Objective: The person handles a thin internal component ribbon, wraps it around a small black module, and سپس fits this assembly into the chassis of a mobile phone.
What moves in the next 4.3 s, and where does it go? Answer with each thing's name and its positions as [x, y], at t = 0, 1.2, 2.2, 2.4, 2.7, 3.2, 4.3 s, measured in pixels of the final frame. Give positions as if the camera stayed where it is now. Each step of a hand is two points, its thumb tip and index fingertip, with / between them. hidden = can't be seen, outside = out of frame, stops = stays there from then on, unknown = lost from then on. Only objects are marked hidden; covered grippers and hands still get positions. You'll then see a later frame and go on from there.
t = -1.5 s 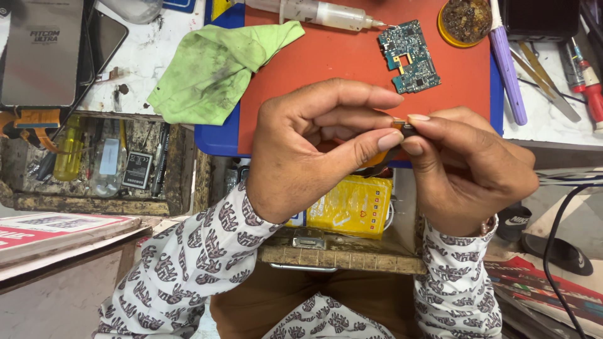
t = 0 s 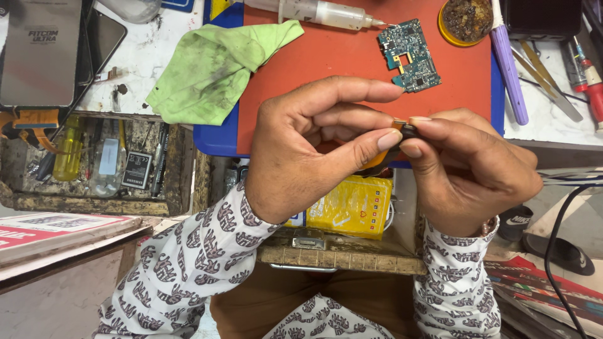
orange flex ribbon cable: [375, 160] hidden [340, 140] [343, 141] [344, 142] [346, 143] [378, 152]
black and silver flex ribbon cable: [409, 132] [437, 131] [386, 129] [389, 130] [389, 130] [391, 131] [443, 115]
left hand: [385, 138]/[390, 92] [364, 120]/[380, 113] [391, 143]/[368, 146] [393, 145]/[371, 151] [396, 147]/[372, 151] [396, 148]/[373, 154] [385, 134]/[393, 120]
right hand: [406, 128]/[425, 115] [477, 118]/[522, 103] [399, 133]/[413, 143] [400, 133]/[415, 146] [405, 132]/[416, 149] [406, 132]/[417, 149] [456, 116]/[442, 137]

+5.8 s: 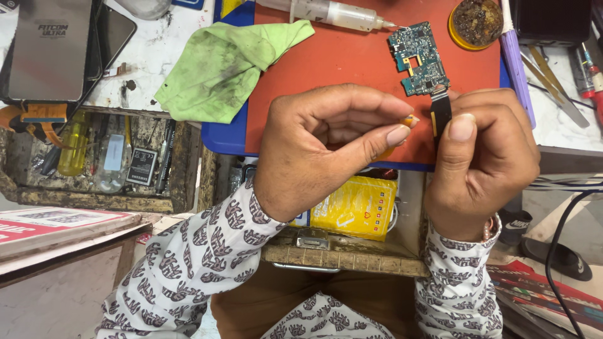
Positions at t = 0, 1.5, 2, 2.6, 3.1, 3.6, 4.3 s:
orange flex ribbon cable: [388, 151] [420, 119] [421, 136] [338, 142] [333, 109] [327, 75] [327, 75]
black and silver flex ribbon cable: [441, 117] [408, 160] [418, 152] [356, 118] [345, 103] [342, 80] [342, 80]
yellow Meetoo pouch: [349, 207] [349, 207] [349, 207] [349, 207] [303, 212] [313, 222] [310, 246]
blue phone chassis: hidden [254, 178] [254, 178] hidden hidden [258, 215] [248, 195]
left hand: [395, 136]/[403, 111] [397, 143]/[404, 116] [404, 150]/[413, 113] [353, 81]/[349, 51] [332, 68]/[315, 60] [230, 155]/[231, 131] [212, 234]/[220, 164]
right hand: [458, 108]/[446, 132] [423, 134]/[424, 142] [433, 135]/[424, 152] [441, 148]/[431, 165] [322, 201]/[313, 164] [323, 203]/[314, 175] [349, 200]/[351, 165]

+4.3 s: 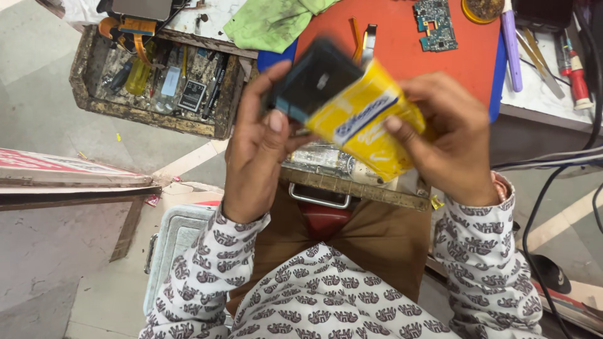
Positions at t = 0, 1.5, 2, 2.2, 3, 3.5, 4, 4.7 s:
yellow Meetoo pouch: [369, 121] [384, 66] [375, 52] [375, 50] [377, 102] [382, 99] [382, 99] [382, 104]
blue phone chassis: [318, 83] [483, 50] [497, 41] [497, 41] [485, 36] [517, 3] stops
small black speaker module: hidden hidden [422, 67] [422, 66] [420, 64] [429, 53] [426, 55] [419, 59]
small circuit board with black flex cable: hidden [440, 85] [461, 76] [461, 76] [450, 75] hidden hidden hidden
left hand: [280, 119]/[287, 74] [355, 129]/[375, 30] [345, 116]/[360, 15] [342, 115]/[356, 12] [354, 160]/[372, 79] [357, 157]/[369, 75] [358, 158]/[371, 77] [355, 160]/[372, 83]
right hand: [389, 120]/[394, 88] [485, 58]/[500, 24] [524, 49]/[539, 19] [523, 49]/[538, 19] [506, 50]/[546, 14] [425, 76]/[448, 58] [421, 74]/[443, 65] [412, 74]/[437, 60]

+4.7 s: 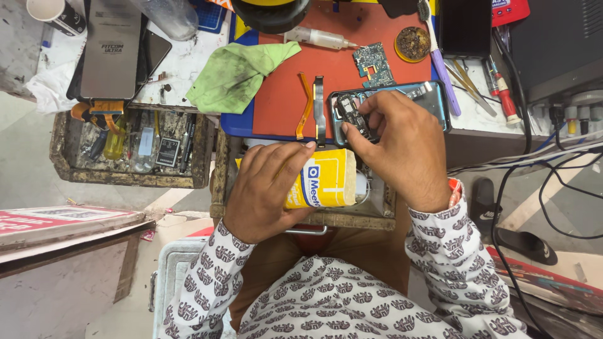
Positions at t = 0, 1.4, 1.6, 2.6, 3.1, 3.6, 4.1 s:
yellow Meetoo pouch: [311, 179] [307, 170] [295, 167] stops
small black speaker module: [351, 115] [359, 115] [355, 124] [349, 114] [367, 112] [285, 80] [281, 75]
small circuit board with black flex cable: hidden [433, 71] [426, 74] [365, 130] [369, 122] [373, 114] [377, 107]
left hand: [312, 208]/[310, 145] [329, 197]/[319, 142] [333, 187]/[325, 158] [353, 130]/[359, 108] [362, 130]/[373, 102] [286, 88]/[274, 56] [282, 85]/[267, 63]
right hand: [347, 128]/[366, 114] [357, 128]/[376, 113] [352, 137]/[370, 124] [374, 140]/[370, 135] [378, 137]/[379, 129] [378, 121]/[378, 109] [385, 153]/[383, 83]

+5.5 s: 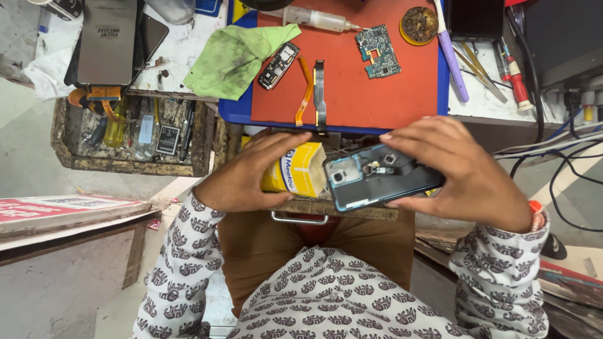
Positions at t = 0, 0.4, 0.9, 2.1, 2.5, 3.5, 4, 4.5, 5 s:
orange flex ribbon cable: [308, 90] [308, 90] [308, 90] [308, 90] [308, 90] [308, 90] [308, 90] [307, 95] [317, 107]
black and silver flex ribbon cable: [319, 95] [319, 95] [319, 95] [319, 95] [319, 95] [319, 95] [322, 95] [320, 95] [324, 110]
yellow Meetoo pouch: [293, 169] [298, 176] [284, 175] [273, 173] [273, 173] [260, 159] [274, 173] stops
blue phone chassis: [384, 175] [374, 176] [358, 179] [344, 185] [354, 183] hidden hidden hidden hidden
small circuit board with black flex cable: [380, 169] [373, 170] [353, 174] hidden [356, 181] hidden hidden hidden hidden
left hand: [288, 201]/[308, 136] [291, 205]/[321, 143] [306, 207]/[325, 142] [328, 207]/[333, 143] [324, 205]/[330, 143] [334, 188]/[334, 139] [317, 181]/[309, 159] [295, 141]/[291, 120] [297, 158]/[301, 142]
right hand: [394, 209]/[385, 139] [385, 207]/[378, 143] [361, 210]/[360, 147] [334, 211]/[336, 177] [389, 186]/[410, 148] [342, 173]/[347, 158] [320, 147]/[307, 119] [327, 137]/[320, 118] [334, 138]/[325, 130]

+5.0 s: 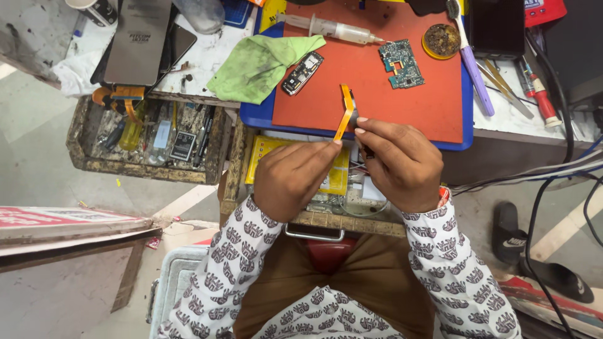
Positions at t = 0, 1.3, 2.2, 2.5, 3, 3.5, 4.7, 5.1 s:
orange flex ribbon cable: [348, 113] [336, 108] [323, 94] hidden hidden hidden [392, 143] hidden
black and silver flex ribbon cable: [354, 118] [357, 97] stops
small black speaker module: [301, 73] [301, 73] [301, 73] [301, 73] [308, 73] [315, 77] [356, 153] [353, 147]
left hand: [329, 159]/[336, 142] [322, 146]/[320, 135] [311, 137]/[314, 118] [333, 172]/[336, 164] [312, 92]/[296, 69] [304, 92]/[296, 73] [352, 166]/[349, 123] [345, 162]/[342, 117]
right hand: [367, 141]/[361, 131] [356, 144]/[353, 108] [347, 170]/[340, 158] [354, 166]/[362, 158] [368, 153]/[361, 138] [359, 154]/[361, 153] [394, 147]/[401, 146] [384, 151]/[392, 148]

